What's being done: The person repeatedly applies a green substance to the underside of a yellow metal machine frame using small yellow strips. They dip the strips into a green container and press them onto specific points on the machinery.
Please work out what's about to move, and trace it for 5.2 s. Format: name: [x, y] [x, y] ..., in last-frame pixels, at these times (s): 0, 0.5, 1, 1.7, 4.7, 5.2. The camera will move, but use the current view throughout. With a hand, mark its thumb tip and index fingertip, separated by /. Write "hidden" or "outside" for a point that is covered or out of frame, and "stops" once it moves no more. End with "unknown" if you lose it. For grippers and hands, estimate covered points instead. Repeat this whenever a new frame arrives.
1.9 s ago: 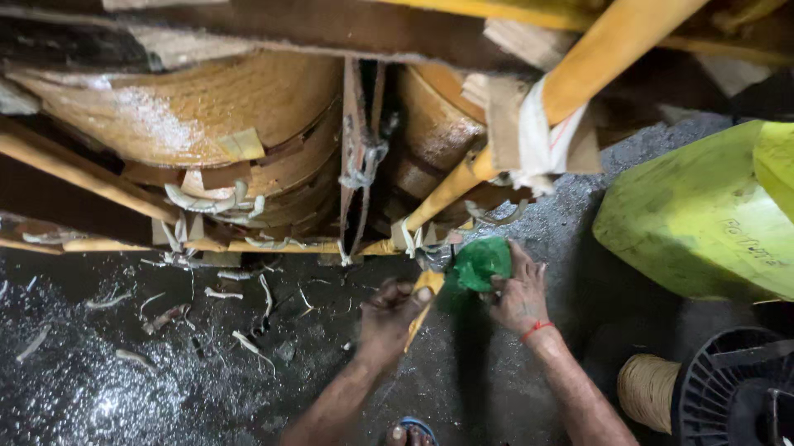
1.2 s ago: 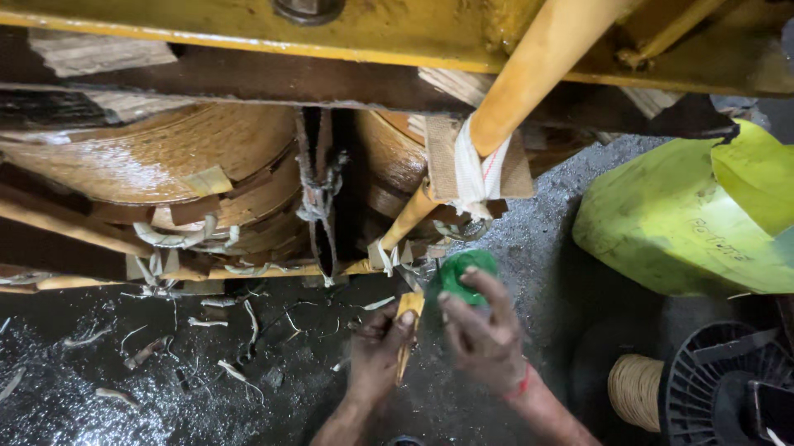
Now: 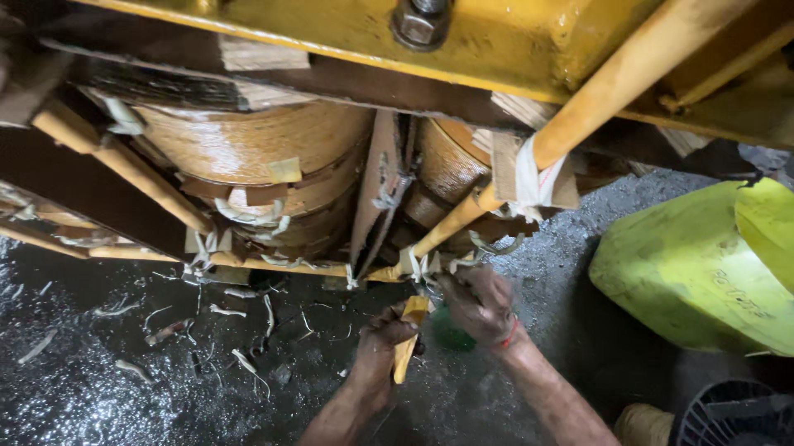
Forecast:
yellow paper strip: [408, 334] [428, 320] [427, 304] [421, 323] hidden hidden
left hand: [412, 328]/[414, 305] [433, 301]/[434, 282] [437, 290]/[440, 282] [427, 289]/[432, 293] unknown
right hand: [440, 281]/[444, 280] [463, 291]/[461, 266] [443, 288]/[444, 274] [445, 299]/[440, 297] unknown

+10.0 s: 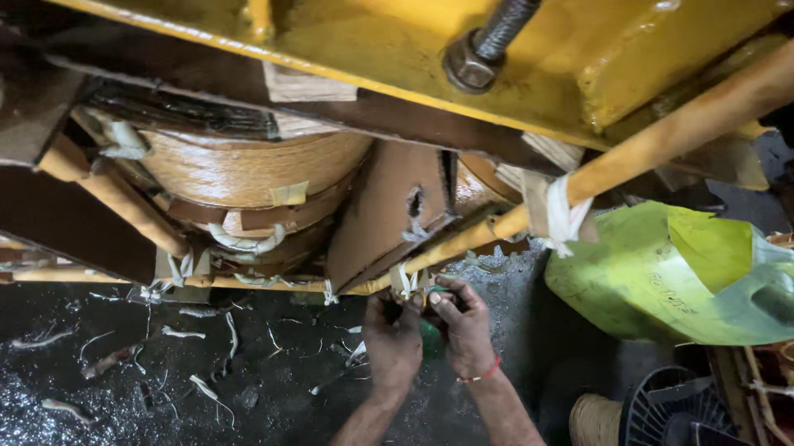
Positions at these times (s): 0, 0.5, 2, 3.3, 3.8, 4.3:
yellow paper strip: [419, 297] [427, 304] [420, 305] [420, 303] [402, 290] [401, 290]
left hand: [416, 298]/[408, 294] [415, 299]/[413, 296] [396, 306]/[396, 297] [401, 300]/[402, 297] [417, 300]/[415, 291] [409, 303]/[411, 296]
right hand: [435, 300]/[437, 284] [448, 335]/[459, 307] [420, 346]/[411, 313] [443, 309]/[427, 286] [430, 293]/[434, 286] [432, 340]/[429, 322]

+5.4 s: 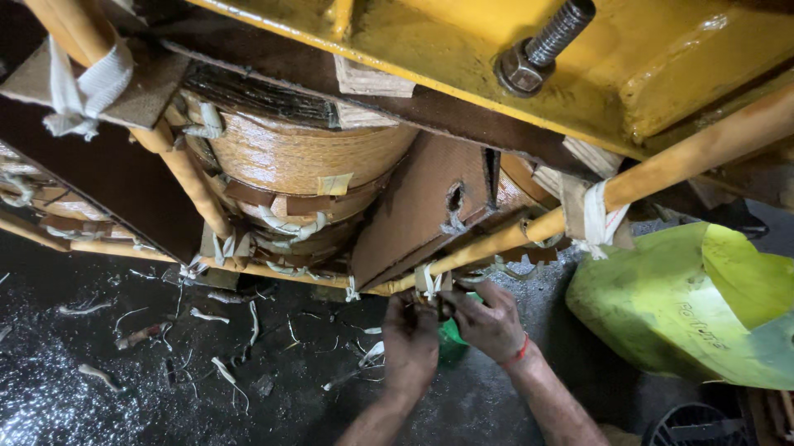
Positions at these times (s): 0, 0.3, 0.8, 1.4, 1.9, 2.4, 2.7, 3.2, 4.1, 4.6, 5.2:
long yellow paper strip: hidden hidden hidden hidden hidden outside outside outside [330, 430] [310, 419] outside
left hand: [431, 306]/[430, 297] [428, 311]/[428, 302] [424, 304]/[430, 310] [415, 323]/[430, 298] [428, 301]/[432, 299] [426, 300]/[423, 306] [427, 310]/[420, 325] outside/[394, 443] [243, 424]/[264, 417] [237, 418]/[235, 425] outside
right hand: [457, 304]/[444, 291] [458, 303]/[443, 290] [457, 309]/[462, 296] [437, 313]/[433, 299] [443, 415]/[456, 379] outside outside outside [419, 443]/[401, 436] [373, 424]/[376, 425] outside

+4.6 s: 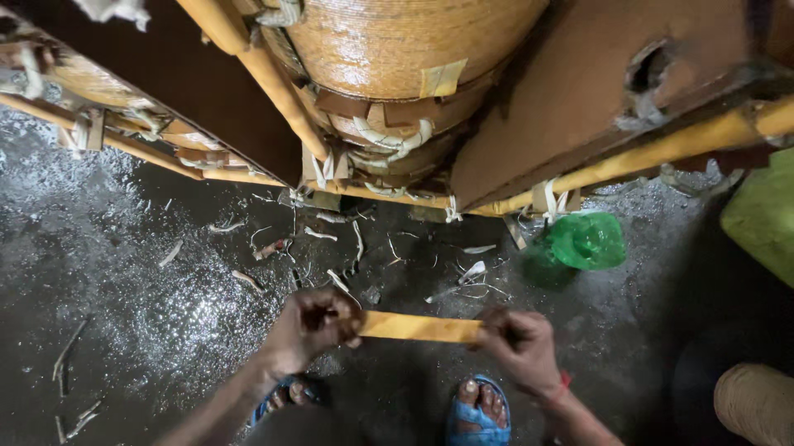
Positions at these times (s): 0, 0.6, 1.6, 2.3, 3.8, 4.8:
long yellow paper strip: [419, 327] [414, 394] [485, 334] [484, 309] [514, 316] [447, 252]
left hand: [356, 322]/[355, 328] [256, 407]/[260, 378] [405, 319]/[428, 301] [470, 316]/[467, 313] [525, 305]/[534, 306] [448, 224]/[450, 213]
right hand: [479, 336]/[482, 337] [447, 395]/[439, 382] [544, 328]/[559, 294] [564, 274]/[573, 252] [546, 294]/[566, 262] [525, 361]/[511, 338]

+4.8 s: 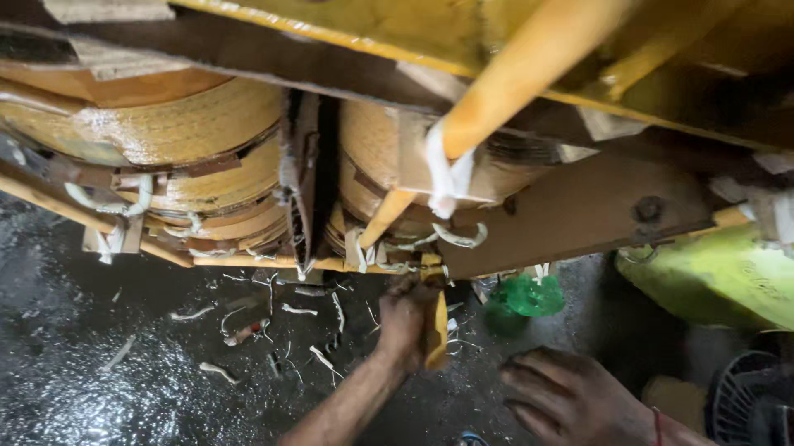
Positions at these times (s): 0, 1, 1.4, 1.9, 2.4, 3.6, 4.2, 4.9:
long yellow paper strip: [435, 316] [424, 329] [430, 305] [428, 281] [448, 340] [433, 255] [428, 251] [422, 277]
left hand: [433, 290]/[434, 281] [429, 295]/[435, 294] [433, 283]/[439, 286] [428, 280]/[435, 278] [435, 302]/[433, 323] [417, 281]/[405, 267] [415, 286]/[413, 265] [409, 308]/[406, 302]
right hand: [522, 408]/[509, 389] [442, 295]/[442, 281] [444, 301]/[441, 279] [440, 285]/[437, 268] [442, 290]/[434, 266] [430, 315]/[439, 256] [415, 301]/[424, 252] [432, 308]/[437, 250]

